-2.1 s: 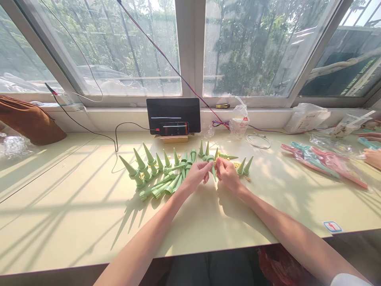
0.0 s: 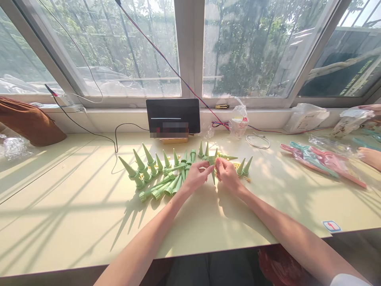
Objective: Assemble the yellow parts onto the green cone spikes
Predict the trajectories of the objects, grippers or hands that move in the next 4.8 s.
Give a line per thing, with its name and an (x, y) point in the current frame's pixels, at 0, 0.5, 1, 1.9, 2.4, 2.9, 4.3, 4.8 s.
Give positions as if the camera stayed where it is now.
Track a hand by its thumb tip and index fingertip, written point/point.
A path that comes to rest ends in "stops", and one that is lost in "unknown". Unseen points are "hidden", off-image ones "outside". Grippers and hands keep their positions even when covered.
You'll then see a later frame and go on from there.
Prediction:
left hand: (217, 166)/(212, 173) (216, 165)/(213, 167) (216, 167)/(212, 167) (204, 155)/(206, 175) (204, 155)/(205, 176) (205, 156)/(210, 175) (211, 159)/(213, 169) (212, 161)/(211, 169)

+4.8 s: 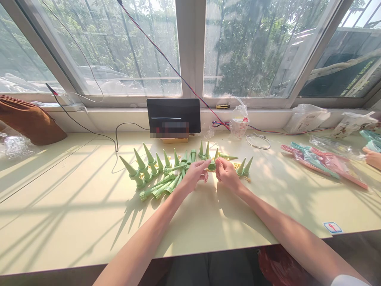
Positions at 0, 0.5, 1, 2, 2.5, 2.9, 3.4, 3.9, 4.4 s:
left hand: (212, 161)/(211, 169) (216, 164)/(214, 166) (216, 166)/(214, 164) (213, 166)/(215, 161) (213, 159)/(212, 175) (214, 162)/(212, 176) (217, 167)/(210, 178) (215, 169)/(211, 177) (214, 167)/(213, 172)

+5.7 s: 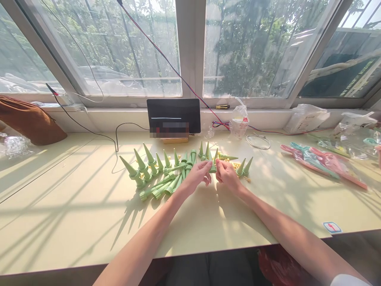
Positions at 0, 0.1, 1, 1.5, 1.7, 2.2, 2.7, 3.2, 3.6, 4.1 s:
left hand: (216, 163)/(218, 169) (216, 163)/(218, 169) (216, 167)/(216, 168) (214, 161)/(212, 173) (217, 165)/(212, 173) (214, 160)/(210, 168) (212, 159)/(212, 169) (214, 162)/(214, 169) (217, 164)/(214, 171) (214, 160)/(213, 167)

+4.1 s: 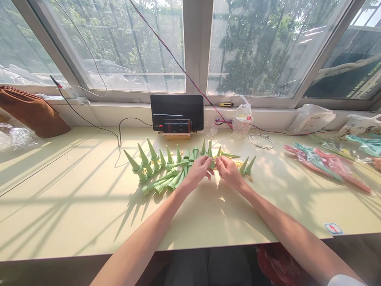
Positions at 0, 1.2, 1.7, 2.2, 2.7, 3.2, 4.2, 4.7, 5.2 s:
green cone spike: (212, 163) (212, 157) (215, 158) (216, 158) (207, 165) (204, 180) stops
small yellow plastic part: hidden hidden hidden hidden (213, 166) (209, 178) stops
left hand: (216, 157)/(215, 164) (216, 159)/(216, 165) (216, 160)/(218, 162) (216, 161)/(216, 163) (209, 165)/(206, 160) (204, 166)/(206, 166) (202, 158)/(206, 157) (203, 157)/(206, 157) (206, 159)/(209, 159)
right hand: (216, 158)/(221, 168) (216, 161)/(221, 171) (212, 164)/(220, 172) (211, 165)/(220, 173) (218, 158)/(219, 165) (216, 162)/(214, 164) (212, 170)/(208, 166) (218, 168)/(213, 168) (217, 168)/(216, 171)

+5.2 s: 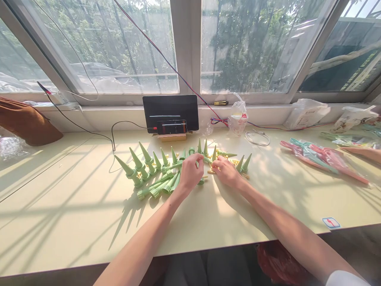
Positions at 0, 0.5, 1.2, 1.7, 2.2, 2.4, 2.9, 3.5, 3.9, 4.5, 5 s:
green cone spike: (201, 181) (201, 181) (201, 181) (201, 181) (201, 181) (201, 181) (201, 181) (201, 181) (202, 177) (203, 172) (199, 170)
small yellow plastic part: (205, 179) (205, 179) (205, 179) (205, 179) (205, 179) (205, 179) (205, 179) hidden hidden hidden (192, 184)
left hand: (202, 160)/(205, 160) (206, 159)/(207, 165) (208, 159)/(209, 167) (208, 157)/(207, 167) (208, 158)/(206, 168) (208, 158)/(206, 168) (206, 157)/(203, 168) (204, 170)/(204, 171) (207, 173)/(207, 179) (204, 158)/(205, 162) (200, 154)/(193, 147)
right hand: (214, 168)/(213, 171) (212, 162)/(211, 164) (207, 164)/(209, 164) (210, 158)/(211, 165) (211, 158)/(212, 166) (211, 157)/(212, 167) (214, 155)/(215, 163) (215, 155)/(217, 158) (215, 155)/(216, 158) (213, 156)/(215, 158) (211, 159)/(211, 162)

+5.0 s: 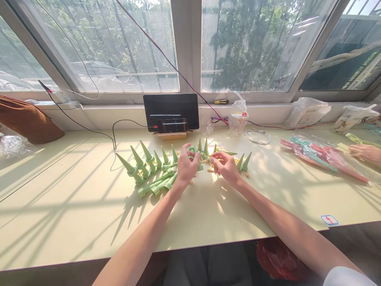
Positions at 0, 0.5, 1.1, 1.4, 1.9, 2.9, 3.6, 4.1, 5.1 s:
green cone spike: (199, 168) (198, 167) (198, 168) (198, 168) (199, 155) stops
left hand: (200, 152)/(193, 145) (198, 151)/(197, 151) (200, 151)/(199, 152) (199, 152)/(199, 151) (207, 154)/(204, 153) (208, 155)/(203, 160) (210, 156)/(203, 161) stops
right hand: (211, 158)/(211, 160) (209, 160)/(210, 162) (207, 163)/(206, 164) (206, 164)/(206, 164) (207, 162)/(208, 162) stops

